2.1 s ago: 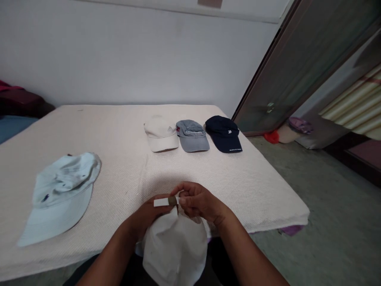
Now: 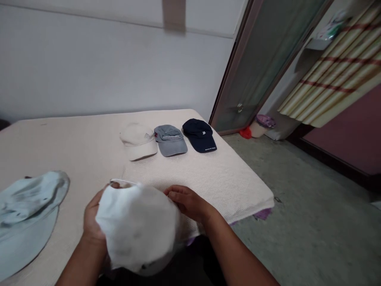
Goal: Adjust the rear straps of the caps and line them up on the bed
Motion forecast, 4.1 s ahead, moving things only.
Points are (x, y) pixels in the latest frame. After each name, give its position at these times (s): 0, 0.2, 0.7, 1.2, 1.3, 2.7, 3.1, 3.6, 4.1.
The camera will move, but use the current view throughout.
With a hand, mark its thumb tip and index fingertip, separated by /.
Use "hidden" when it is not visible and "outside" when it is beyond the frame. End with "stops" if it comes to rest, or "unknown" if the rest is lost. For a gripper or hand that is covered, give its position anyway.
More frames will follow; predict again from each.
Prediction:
white cap with CK logo: (139, 226) (138, 219) (210, 177) (216, 180) stops
pale blue cap with polo logo: (25, 214) (25, 214) (25, 214) (25, 214) (25, 214) (31, 226) (63, 226) (80, 230) (122, 239)
left hand: (115, 189)/(118, 188) (109, 185)/(112, 182) (152, 187)/(159, 185) (148, 191)/(150, 189) (146, 192)/(148, 190) (25, 241)/(15, 240) (40, 224)/(33, 225) (53, 223)/(60, 209) (88, 251)/(102, 225)
right hand: (169, 194)/(164, 197) (180, 214)/(171, 203) (232, 166)/(229, 165) (232, 170)/(230, 170) (235, 168)/(233, 165) (111, 218)/(104, 223) (114, 217)/(108, 221) (129, 191)/(130, 196) (158, 173)/(141, 187)

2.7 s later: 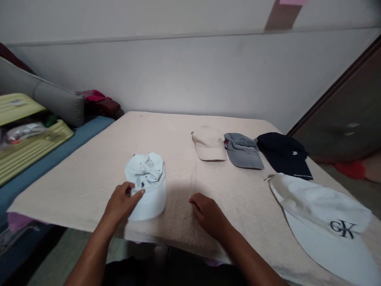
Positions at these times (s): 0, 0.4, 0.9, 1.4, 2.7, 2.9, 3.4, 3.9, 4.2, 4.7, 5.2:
pale blue cap with polo logo: (146, 184) (163, 193) (188, 204) (241, 235) (251, 250) (250, 251) (247, 254) (246, 257) (245, 258) (244, 262) (245, 262)
left hand: (143, 192)/(137, 188) (152, 185)/(146, 183) (169, 189)/(170, 180) (201, 227)/(210, 210) (217, 206)/(217, 197) (219, 200)/(224, 200) (223, 204)/(224, 206) (227, 209)/(227, 212) (228, 211)/(229, 216) (230, 215)/(233, 225) (227, 214)/(230, 221)
right hand: (195, 204)/(190, 206) (199, 205)/(194, 206) (216, 187)/(213, 192) (258, 183)/(233, 189) (279, 191)/(272, 185) (256, 190)/(255, 196) (242, 208)/(245, 213) (237, 210)/(239, 218) (236, 214)/(238, 220) (234, 216)/(238, 223) (234, 213)/(235, 219)

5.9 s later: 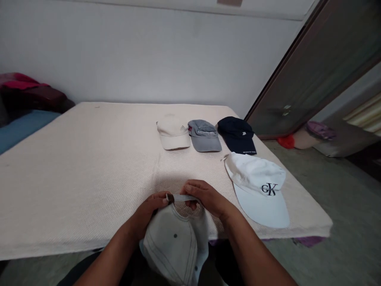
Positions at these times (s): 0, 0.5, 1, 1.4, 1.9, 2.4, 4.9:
pale blue cap with polo logo: (174, 241) (175, 243) (175, 242) (174, 243) (174, 245) (174, 248) (193, 187)
left hand: (171, 201)/(174, 204) (177, 204)/(180, 201) (174, 202)/(177, 203) (178, 205)/(182, 200) (178, 205)/(186, 205) (175, 206)/(185, 205) (185, 182)/(182, 176)
right hand: (185, 188)/(183, 197) (179, 198)/(178, 195) (180, 194)/(178, 196) (176, 195)/(176, 195) (176, 200)/(176, 199) (182, 202)/(179, 200) (218, 172)/(212, 168)

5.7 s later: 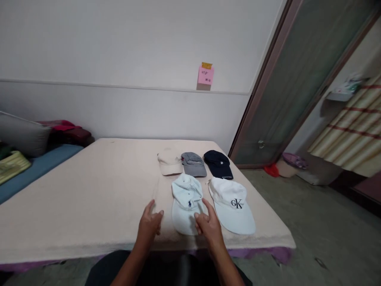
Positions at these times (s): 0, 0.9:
left hand: (164, 209)/(156, 199) (95, 225)/(62, 184)
right hand: (197, 211)/(201, 199) (148, 200)/(173, 163)

